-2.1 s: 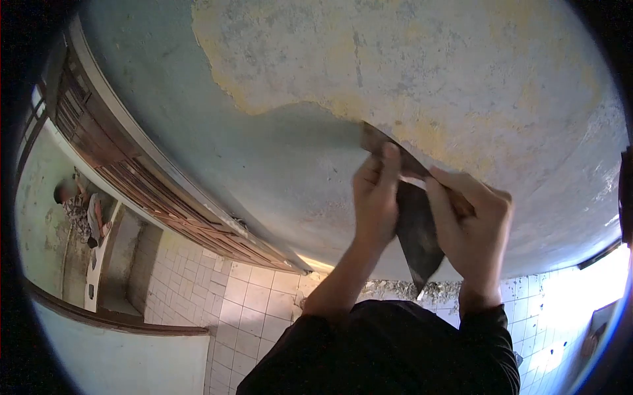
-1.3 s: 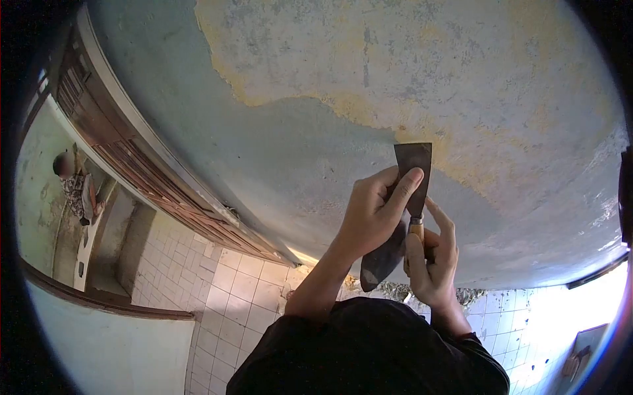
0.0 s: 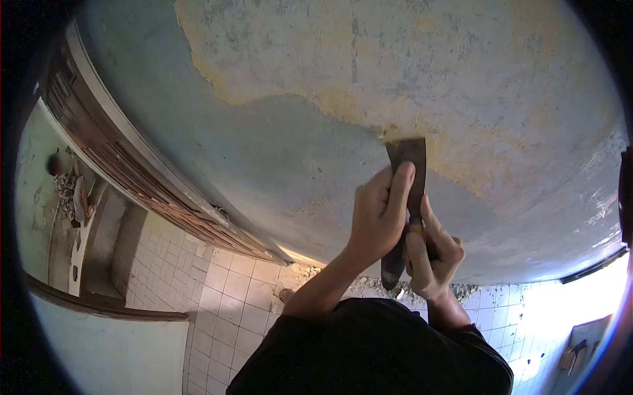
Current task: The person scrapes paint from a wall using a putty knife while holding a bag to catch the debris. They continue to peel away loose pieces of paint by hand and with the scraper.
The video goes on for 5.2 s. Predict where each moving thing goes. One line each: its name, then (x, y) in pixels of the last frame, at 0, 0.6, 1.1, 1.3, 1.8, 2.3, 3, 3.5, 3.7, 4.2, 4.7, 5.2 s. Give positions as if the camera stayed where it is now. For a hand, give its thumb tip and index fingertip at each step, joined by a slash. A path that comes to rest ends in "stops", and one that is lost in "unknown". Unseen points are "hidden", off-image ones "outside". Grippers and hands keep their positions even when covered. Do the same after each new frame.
putty knife with wooden handle: (415, 196) (415, 197) (411, 192) (407, 180) (410, 201) (402, 187) (391, 202) (378, 210) (384, 218) (346, 250) (359, 233) (392, 192)
pointed metal trowel: (395, 259) (395, 259) (393, 255) (392, 248) (393, 263) (387, 252) (383, 252) (372, 265) (368, 277) (331, 305) (341, 289) (376, 250)
left hand: (406, 168)/(406, 193) (405, 173)/(407, 197) (398, 164)/(403, 188) (393, 151)/(399, 177) (399, 176)/(401, 197) (389, 158)/(395, 183) (372, 182)/(386, 201) (356, 188)/(380, 203) (364, 196)/(378, 218) (326, 226)/(335, 250) (339, 213)/(350, 229) (375, 169)/(381, 191)
right hand: (414, 237)/(422, 199) (417, 233)/(422, 195) (412, 234)/(418, 195) (412, 227)/(415, 187) (413, 237)/(419, 199) (407, 227)/(410, 189) (411, 235)/(414, 219) (396, 238)/(399, 229) (400, 246)/(401, 239) (361, 281)/(364, 270) (375, 267)/(379, 255) (407, 227)/(409, 214)

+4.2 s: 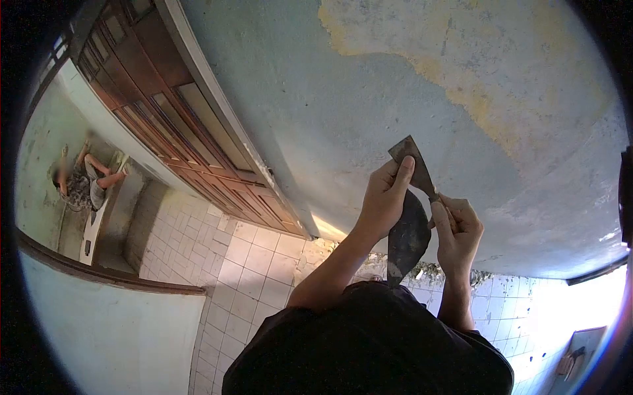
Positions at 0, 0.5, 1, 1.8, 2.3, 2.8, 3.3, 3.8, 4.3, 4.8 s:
putty knife with wooden handle: (423, 181) (431, 169) (454, 140) (457, 136) (479, 148) (471, 142) (462, 132) (473, 142) (469, 139) (461, 141)
pointed metal trowel: (408, 233) (416, 218) (444, 183) (450, 178) (466, 194) (466, 182) (457, 172) (465, 180) (460, 176) (456, 179)
left hand: (409, 159)/(411, 184) (419, 150)/(422, 167) (445, 120)/(445, 139) (452, 122)/(432, 124) (464, 125)/(465, 143) (454, 119)/(461, 141) (440, 109)/(448, 132) (456, 118)/(461, 141) (450, 113)/(454, 137) (443, 114)/(446, 136)
right hand: (436, 206)/(435, 200) (443, 197)/(444, 189) (465, 167)/(465, 159) (473, 162)/(473, 157) (495, 170)/(496, 170) (490, 165)/(492, 161) (480, 156)/(482, 152) (488, 165)/(490, 160) (483, 161)/(484, 159) (475, 160)/(478, 155)

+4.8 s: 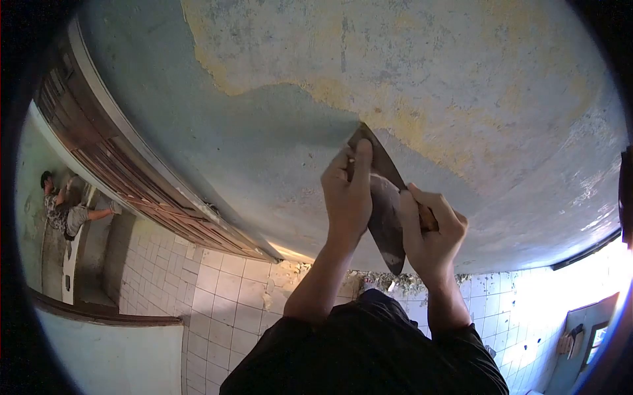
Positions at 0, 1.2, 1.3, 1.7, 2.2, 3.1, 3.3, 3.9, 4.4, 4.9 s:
putty knife with wooden handle: (390, 173) (351, 140) (353, 139) (346, 131) (332, 121) (252, 122) (256, 118) (241, 120) (228, 113) (226, 119)
pointed metal trowel: (386, 219) (360, 198) (363, 197) (361, 196) (349, 200) (282, 185) (283, 182) (263, 184) (247, 178) (251, 187)
left hand: (365, 142)/(372, 168) (325, 119)/(349, 142) (319, 116)/(348, 137) (311, 107)/(346, 139) (294, 107)/(329, 127) (232, 110)/(269, 122) (235, 106)/(270, 121) (223, 99)/(252, 121) (212, 92)/(238, 109) (213, 92)/(233, 119)
right hand: (408, 196)/(411, 190) (380, 169)/(379, 163) (382, 160)/(381, 154) (374, 150)/(379, 150) (352, 138)/(353, 137) (274, 137)/(274, 137) (269, 135)/(273, 136) (257, 135)/(260, 138) (246, 136)/(247, 134) (227, 137)/(227, 137)

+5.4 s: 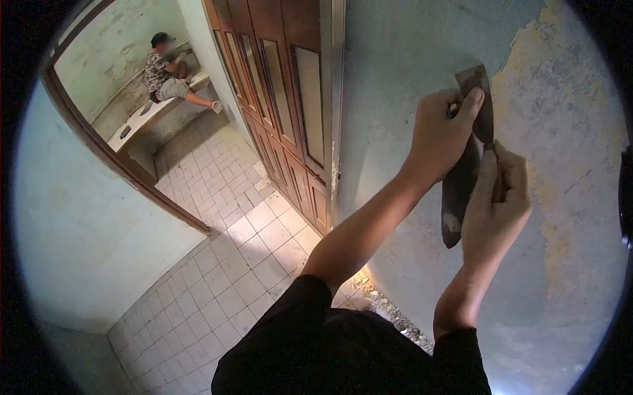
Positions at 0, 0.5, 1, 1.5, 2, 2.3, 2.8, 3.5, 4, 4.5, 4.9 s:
putty knife with wooden handle: (484, 123) (482, 153) (488, 152) (487, 169) (487, 164) (486, 169) (486, 163) (477, 156) (483, 149) (478, 145) (489, 134)
pointed metal trowel: (458, 190) (447, 206) (458, 200) (439, 216) (435, 205) (431, 208) (435, 204) (426, 196) (429, 189) (433, 183) (438, 179)
left hand: (480, 101)/(473, 128) (486, 123)/(474, 145) (487, 119)/(473, 150) (490, 140)/(479, 165) (494, 135)/(476, 156) (494, 138)/(477, 162) (489, 134)/(475, 156) (482, 126)/(461, 150) (488, 117)/(467, 140) (486, 112)/(469, 137) (491, 102)/(473, 130)
right hand: (492, 157)/(490, 154) (483, 185)/(485, 181) (488, 184)/(492, 179) (475, 202)/(494, 181) (474, 195)/(492, 174) (472, 202)/(489, 180) (472, 194)/(491, 173) (463, 188)/(483, 167) (466, 185)/(486, 163) (468, 175)/(487, 151) (474, 170)/(493, 146)

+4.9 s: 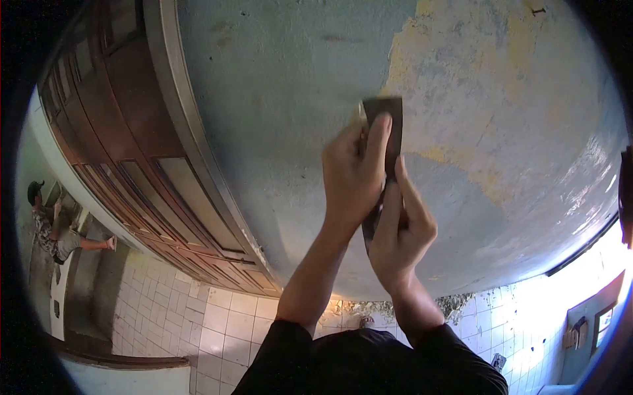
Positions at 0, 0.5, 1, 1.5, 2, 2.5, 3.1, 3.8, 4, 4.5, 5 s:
putty knife with wooden handle: (393, 151) (400, 151) (408, 112) (414, 89) (424, 69) (440, 59) (448, 47) (434, 22) outside outside outside
pointed metal trowel: (371, 219) (376, 223) (376, 201) (383, 186) (391, 171) (410, 167) (426, 158) (422, 157) (431, 117) (396, 164) (379, 143)
left hand: (382, 122)/(374, 155) (396, 112)/(388, 147) (402, 81)/(392, 120) (405, 56)/(392, 99) (413, 33)/(397, 77) (430, 23)/(414, 62) (437, 8)/(423, 51) (426, 1)/(417, 37) outside/(419, 8) (422, 6)/(387, 46) outside
right hand: (395, 190)/(401, 159) (403, 183)/(411, 152) (408, 159)/(413, 130) (419, 131)/(421, 102) (437, 113)/(434, 83) (454, 101)/(449, 75) (466, 84)/(456, 59) (453, 55)/(442, 31) (459, 8)/outside (447, 8)/outside (487, 41)/(469, 15)

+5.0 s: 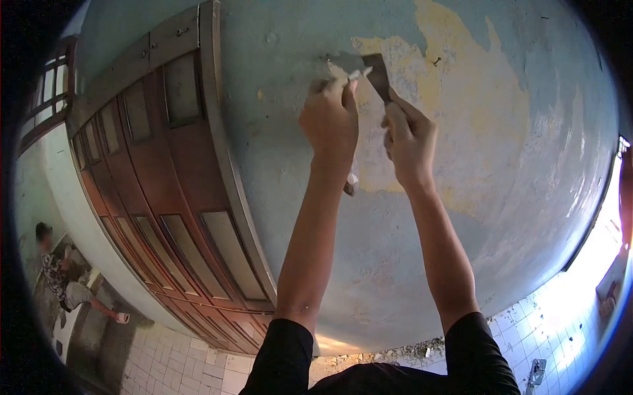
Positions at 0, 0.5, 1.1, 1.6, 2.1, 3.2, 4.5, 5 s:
putty knife with wooden handle: (382, 87) (366, 87) (397, 91) (377, 90) (364, 73) (359, 47) (381, 68) (367, 62)
pointed metal trowel: (351, 182) (346, 161) (312, 140) (375, 161) (375, 149) (378, 152) (380, 151) (386, 134)
peeled strip of paint: (342, 72) (330, 81) (314, 83) hidden hidden hidden hidden hidden
left hand: (359, 84)/(339, 76) (351, 74)/(333, 85) (307, 45)/(290, 54) (371, 79)/(382, 100) (357, 67)/(368, 86) (348, 71)/(355, 84) (370, 75)/(377, 93) (357, 61)/(369, 72)
right hand: (391, 109)/(384, 95) (379, 103)/(375, 92) (412, 107)/(405, 94) (395, 108)/(382, 98) (380, 95)/(368, 88) (377, 46)/(371, 47) (396, 82)/(389, 73) (383, 70)/(374, 60)

